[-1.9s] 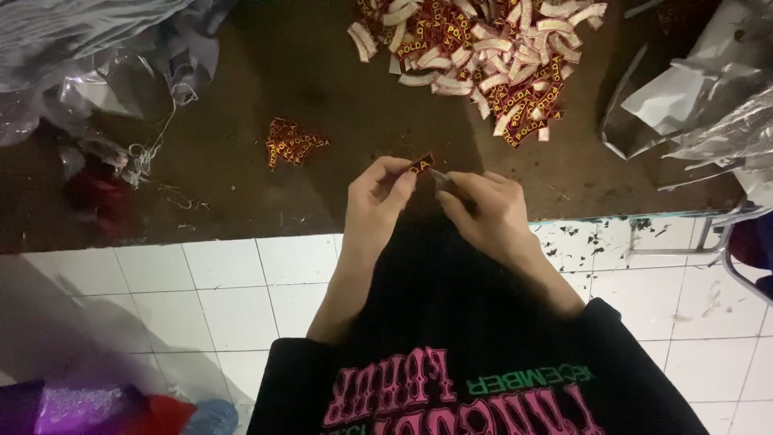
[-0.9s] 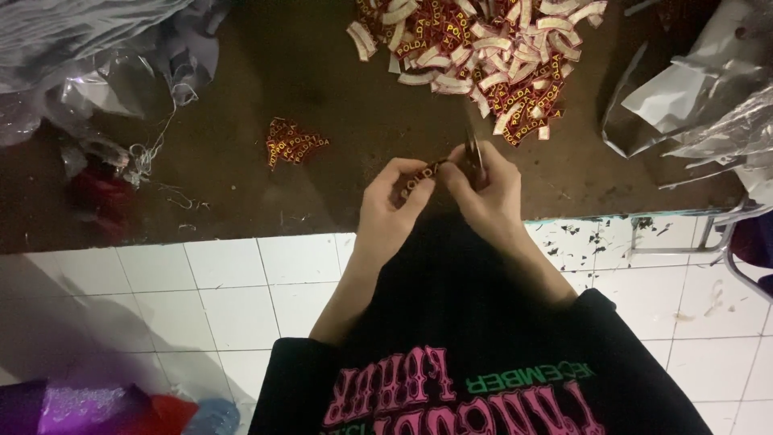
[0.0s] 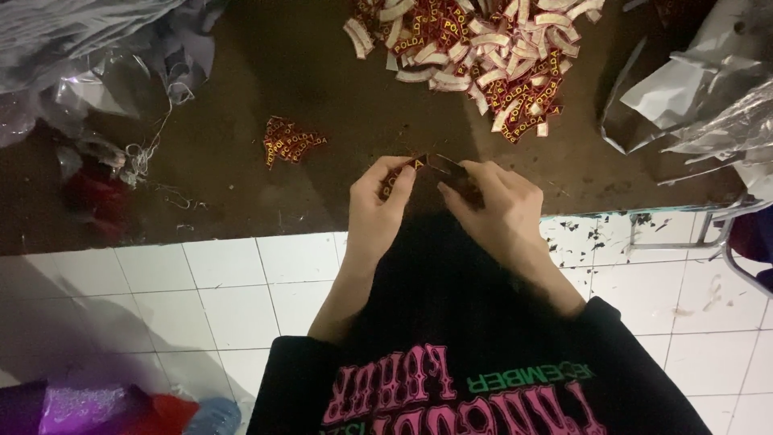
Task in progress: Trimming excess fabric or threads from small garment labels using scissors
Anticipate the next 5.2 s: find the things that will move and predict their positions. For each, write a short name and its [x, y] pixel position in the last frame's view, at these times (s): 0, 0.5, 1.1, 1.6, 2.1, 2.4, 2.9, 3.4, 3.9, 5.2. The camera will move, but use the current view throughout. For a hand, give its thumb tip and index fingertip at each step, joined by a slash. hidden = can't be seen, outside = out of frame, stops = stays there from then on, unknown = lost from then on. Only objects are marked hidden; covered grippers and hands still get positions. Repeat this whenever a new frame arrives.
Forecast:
small metal thread snips: [453, 174] [438, 173] [441, 174] [447, 173] [462, 142] [471, 104] [458, 83] [446, 83] [450, 80] [446, 171]
maroon and yellow POLDA label: [403, 173] [409, 172] [403, 177] [400, 176] [326, 147] hidden hidden hidden hidden hidden
left hand: [411, 170]/[419, 168] [414, 175]/[426, 178] [412, 173]/[423, 172] [405, 173]/[417, 173] [332, 150]/[331, 144] [316, 139]/[294, 122] [401, 171]/[395, 157] [419, 168]/[418, 156] [419, 169]/[417, 157] [405, 165]/[411, 171]
right hand: [445, 191]/[460, 168] [440, 190]/[437, 170] [438, 194]/[446, 166] [439, 190]/[450, 164] [453, 157]/[463, 134] [463, 114]/[473, 100] [456, 96]/[463, 79] [451, 92]/[454, 74] [452, 97]/[458, 76] [435, 189]/[457, 166]

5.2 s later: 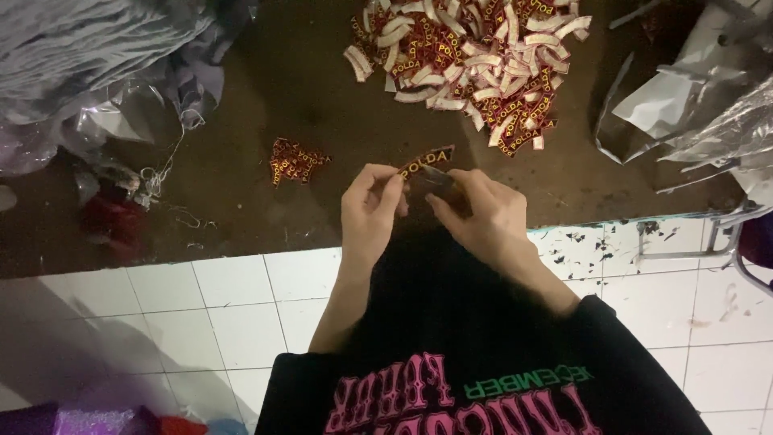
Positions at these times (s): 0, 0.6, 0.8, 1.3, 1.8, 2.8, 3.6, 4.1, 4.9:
small metal thread snips: [440, 182] [437, 185] [436, 187] [432, 186] [438, 188] [433, 191] [436, 191] [450, 196] [492, 186]
maroon and yellow POLDA label: [426, 161] [430, 164] [429, 160] [428, 160] [431, 160] [430, 170] [428, 169] [419, 188] [434, 172]
left hand: [399, 178]/[406, 183] [405, 186]/[412, 180] [409, 187]/[416, 183] [401, 185]/[413, 179] [407, 183]/[414, 176] [405, 186]/[410, 185] [399, 187]/[408, 186] [411, 194]/[421, 196] [414, 190]/[421, 184]
right hand: [430, 201]/[450, 178] [430, 204]/[445, 181] [431, 199]/[439, 187] [432, 204]/[440, 185] [436, 202]/[444, 188] [428, 205]/[441, 187] [428, 200]/[437, 190] [422, 191]/[424, 182] [455, 183]/[485, 157]

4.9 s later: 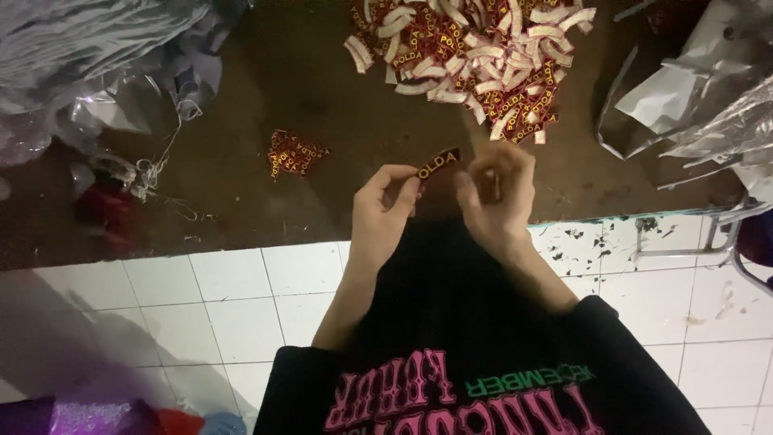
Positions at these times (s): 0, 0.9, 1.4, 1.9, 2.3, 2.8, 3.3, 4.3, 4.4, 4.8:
small metal thread snips: [494, 179] [462, 199] [450, 191] [459, 186] [447, 185] [465, 197] [440, 192] [439, 179] [436, 177] [440, 184]
maroon and yellow POLDA label: [436, 164] [413, 155] [423, 165] [432, 163] [426, 168] [442, 174] [432, 168] [432, 172] [430, 173] [422, 168]
left hand: [415, 182]/[422, 176] [393, 175]/[399, 174] [414, 183]/[420, 180] [409, 182]/[416, 180] [418, 186]/[420, 184] [421, 186]/[425, 187] [409, 188]/[417, 185] [418, 184]/[426, 181] [419, 184]/[426, 182] [406, 181]/[414, 176]
right hand: [457, 176]/[488, 150] [441, 198]/[445, 201] [434, 181]/[432, 175] [434, 182]/[439, 177] [431, 185]/[439, 183] [440, 191]/[440, 190] [434, 208]/[444, 188] [429, 197]/[445, 179] [427, 197]/[443, 181] [434, 203]/[445, 183]

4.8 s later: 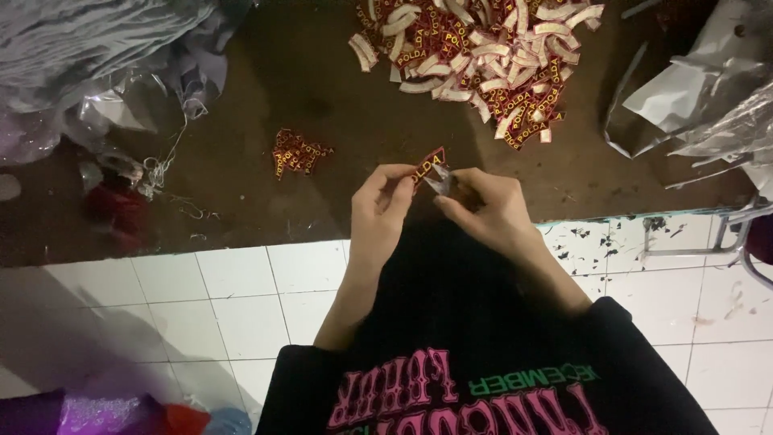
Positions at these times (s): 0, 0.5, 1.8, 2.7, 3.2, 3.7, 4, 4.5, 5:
small metal thread snips: [444, 182] [440, 185] [442, 183] [471, 179] [521, 157] [486, 197] [470, 196] [490, 157] [451, 181]
maroon and yellow POLDA label: [426, 167] [428, 168] [423, 163] [433, 181] [435, 178] [437, 178] [432, 178] [446, 182] [420, 168]
left hand: [410, 180]/[418, 174] [414, 181]/[421, 175] [409, 179]/[419, 177] [417, 189]/[427, 182] [418, 192]/[426, 185] [426, 189]/[435, 184] [429, 189]/[438, 183] [437, 193]/[442, 188] [412, 184]/[419, 173]
right hand: [438, 201]/[449, 182] [434, 199]/[442, 180] [436, 201]/[446, 179] [430, 195]/[454, 152] [499, 158]/[491, 173] [455, 187]/[463, 174] [449, 180]/[448, 172] [476, 171]/[470, 177] [441, 199]/[455, 176]

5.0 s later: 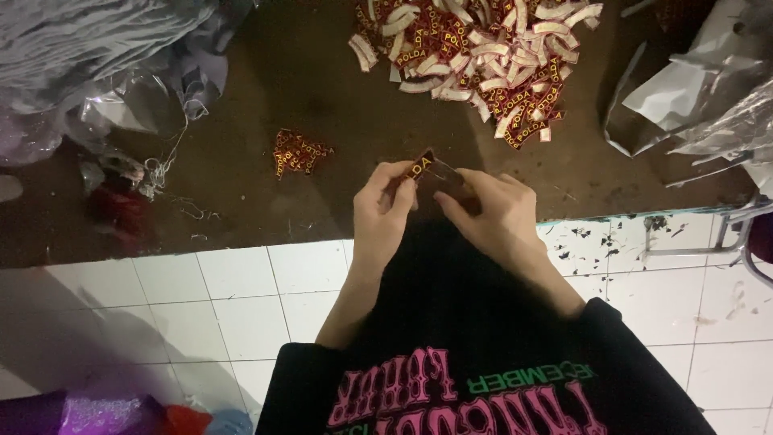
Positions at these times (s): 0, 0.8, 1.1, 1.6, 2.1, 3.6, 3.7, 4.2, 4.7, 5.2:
small metal thread snips: [451, 180] [443, 182] [440, 181] [444, 178] [446, 188] [442, 184] [441, 180] [482, 185] [476, 186] [494, 171]
maroon and yellow POLDA label: [419, 167] [413, 166] [418, 167] [416, 164] [428, 165] [417, 172] [417, 170] [426, 177] [429, 180] [425, 174]
left hand: [411, 183]/[418, 172] [406, 182]/[413, 173] [410, 180]/[417, 175] [408, 180]/[414, 172] [419, 185]/[427, 177] [402, 183]/[409, 177] [400, 181]/[410, 176] [408, 188]/[419, 179] [418, 191]/[432, 180] [411, 186]/[425, 177]
right hand: [440, 197]/[454, 174] [438, 197]/[446, 181] [437, 195]/[441, 181] [438, 196]/[449, 174] [433, 179]/[429, 164] [434, 195]/[443, 182] [436, 199]/[449, 175] [446, 183]/[456, 168] [446, 178]/[444, 173] [474, 174]/[472, 173]

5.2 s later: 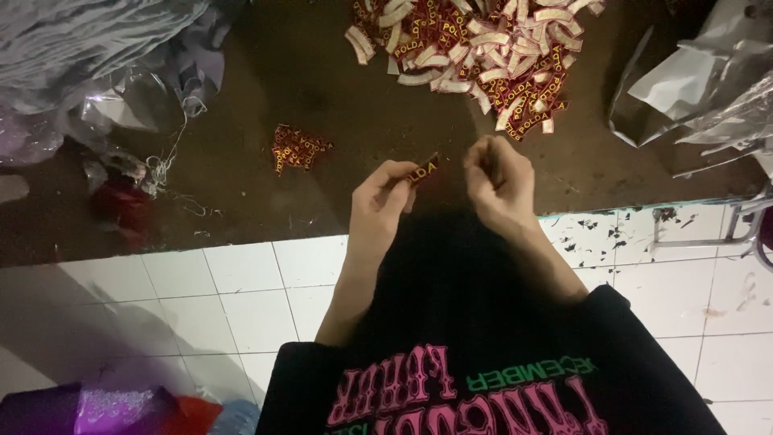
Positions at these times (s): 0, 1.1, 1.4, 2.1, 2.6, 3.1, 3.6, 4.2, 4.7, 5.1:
small metal thread snips: [493, 167] [447, 174] [450, 172] [472, 170] [486, 181] [457, 180] [472, 194] [480, 185] [475, 183] [456, 182]
maroon and yellow POLDA label: [422, 172] [423, 172] [420, 172] [440, 183] [433, 167] [438, 170] [433, 165] [420, 160] [433, 169] [433, 173]
left hand: [408, 183]/[422, 175] [413, 187]/[430, 173] [411, 186]/[428, 173] [431, 187]/[435, 188] [417, 174]/[427, 176] [429, 181]/[437, 181] [423, 174]/[425, 177] [408, 167]/[417, 171] [419, 172]/[428, 169] [433, 184]/[433, 179]
right hand: [473, 170]/[470, 169] [445, 194]/[450, 172] [446, 190]/[455, 169] [450, 177]/[449, 174] [458, 180]/[466, 169] [443, 182]/[449, 174] [453, 187]/[451, 186] [457, 182]/[461, 175] [444, 178]/[451, 166] [441, 178]/[443, 177]

